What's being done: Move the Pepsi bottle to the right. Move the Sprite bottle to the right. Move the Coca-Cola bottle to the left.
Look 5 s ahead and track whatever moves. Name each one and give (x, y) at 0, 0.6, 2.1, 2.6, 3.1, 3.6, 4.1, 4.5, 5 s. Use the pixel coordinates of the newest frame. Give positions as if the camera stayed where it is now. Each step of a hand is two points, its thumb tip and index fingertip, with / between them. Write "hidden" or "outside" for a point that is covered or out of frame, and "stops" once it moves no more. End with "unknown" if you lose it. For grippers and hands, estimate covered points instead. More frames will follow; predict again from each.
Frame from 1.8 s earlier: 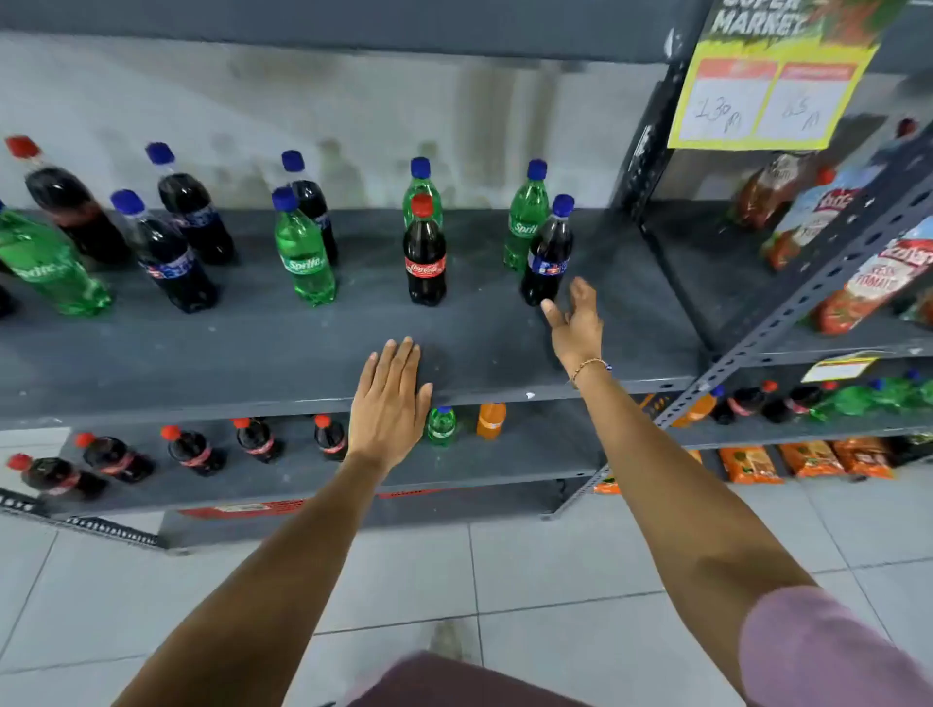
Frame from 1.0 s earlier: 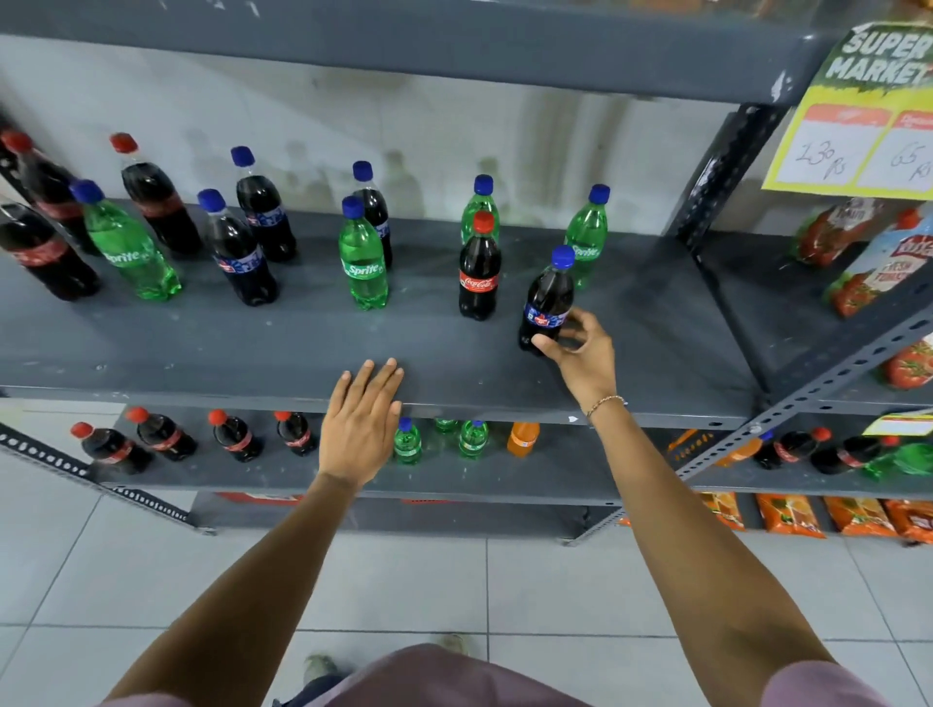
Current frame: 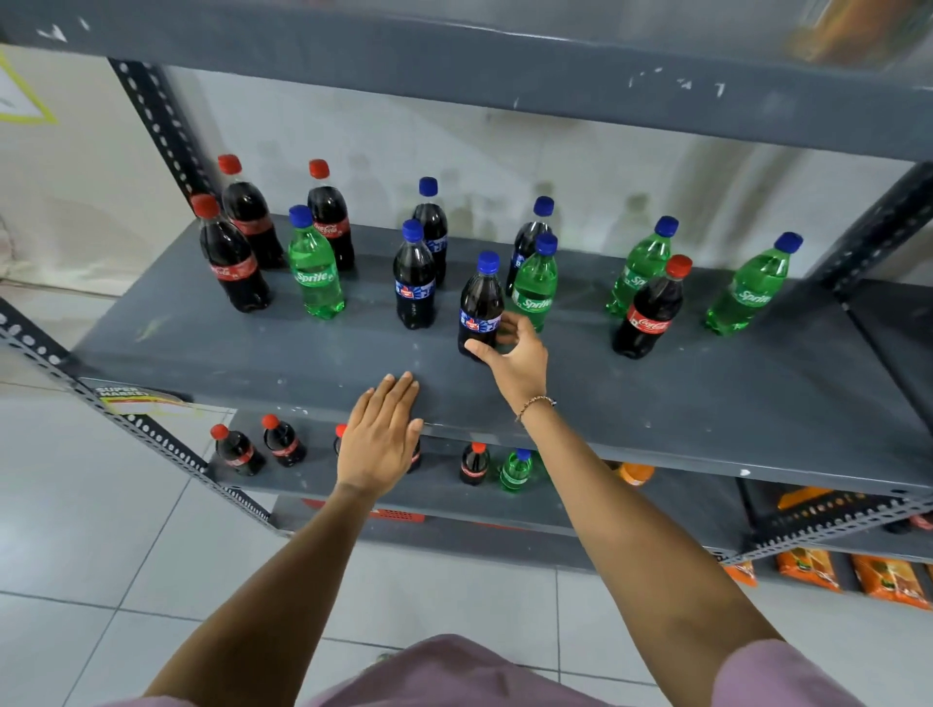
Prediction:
Pepsi bottle with blue cap: (481, 312) (480, 306) (480, 306) (480, 306) (480, 306) (496, 306) (532, 287) stops
green Sprite bottle: (535, 289) (535, 289) (753, 343) (752, 329) (758, 332) stops
Coca-Cola bottle with red cap: (652, 312) (652, 312) (652, 312) (652, 312) (652, 312) (652, 312) (652, 312) (652, 312) (622, 330)
left hand: (415, 410)/(407, 389) (412, 409)/(405, 391) (593, 436)/(552, 407) (579, 434)/(545, 406) (444, 413)/(411, 385) (432, 413)/(409, 392) (428, 412)/(406, 392) (430, 413)/(407, 393) (427, 413)/(408, 385)
right hand: (469, 345)/(495, 320) (520, 322)/(562, 297) (745, 376)/(771, 348) (742, 377)/(784, 352) (534, 375)/(538, 363) (488, 340)/(504, 317) (525, 326)/(547, 295) (638, 345)/(673, 337) (612, 365)/(631, 333)

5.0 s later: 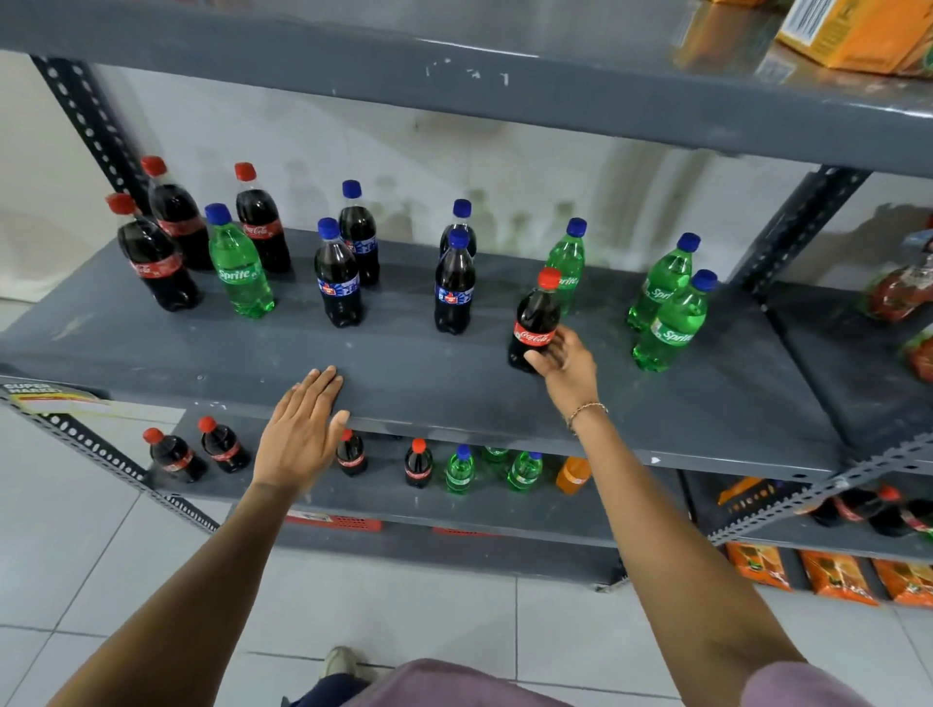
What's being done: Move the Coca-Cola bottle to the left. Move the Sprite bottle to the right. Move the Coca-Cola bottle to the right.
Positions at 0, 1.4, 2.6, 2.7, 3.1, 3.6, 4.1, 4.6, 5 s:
Coca-Cola bottle with red cap: (535, 325) (180, 295) (180, 295) (180, 295) (180, 295) (180, 295) (180, 295) (234, 275) (236, 266)
green Sprite bottle: (239, 268) (241, 265) (555, 320) (559, 315) (563, 309) stops
left hand: (344, 406)/(331, 382) (148, 382)/(158, 364) (401, 417)/(386, 396) (403, 417)/(387, 396) (404, 420)/(389, 395) (233, 406)/(220, 383) (161, 385)/(160, 362) (163, 384)/(165, 365) (143, 311)/(131, 307)
right hand: (527, 359)/(548, 330) (229, 302)/(265, 269) (547, 354)/(566, 326) (551, 348)/(569, 320) (552, 345)/(576, 312) (392, 378)/(391, 373) (178, 340)/(219, 314) (234, 314)/(253, 286) (228, 308)/(253, 274)

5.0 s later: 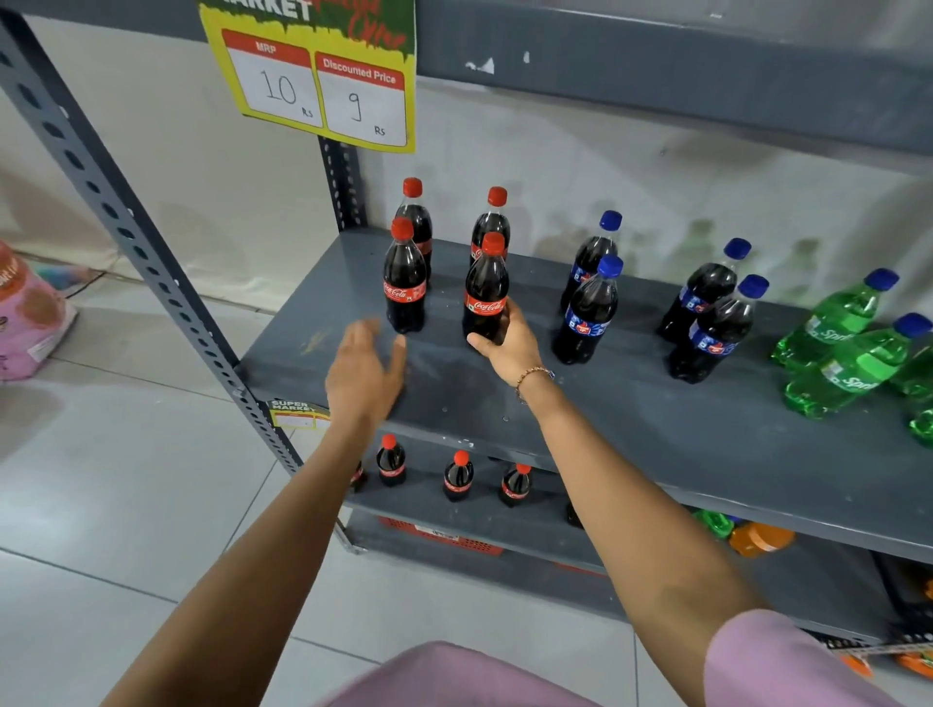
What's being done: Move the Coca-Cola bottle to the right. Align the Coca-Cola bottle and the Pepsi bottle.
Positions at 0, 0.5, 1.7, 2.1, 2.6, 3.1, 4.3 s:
left hand: (401, 337)/(379, 329) (421, 317)/(392, 292) (490, 340)/(457, 316) (479, 338)/(450, 322) (583, 362)/(538, 321) (592, 350)/(560, 329) (725, 383)/(676, 350)
right hand: (472, 338)/(492, 301) (465, 337)/(490, 306) (563, 354)/(592, 337) (560, 356)/(597, 338) (678, 383)/(729, 371) (685, 377)/(707, 360) (812, 408)/(846, 390)

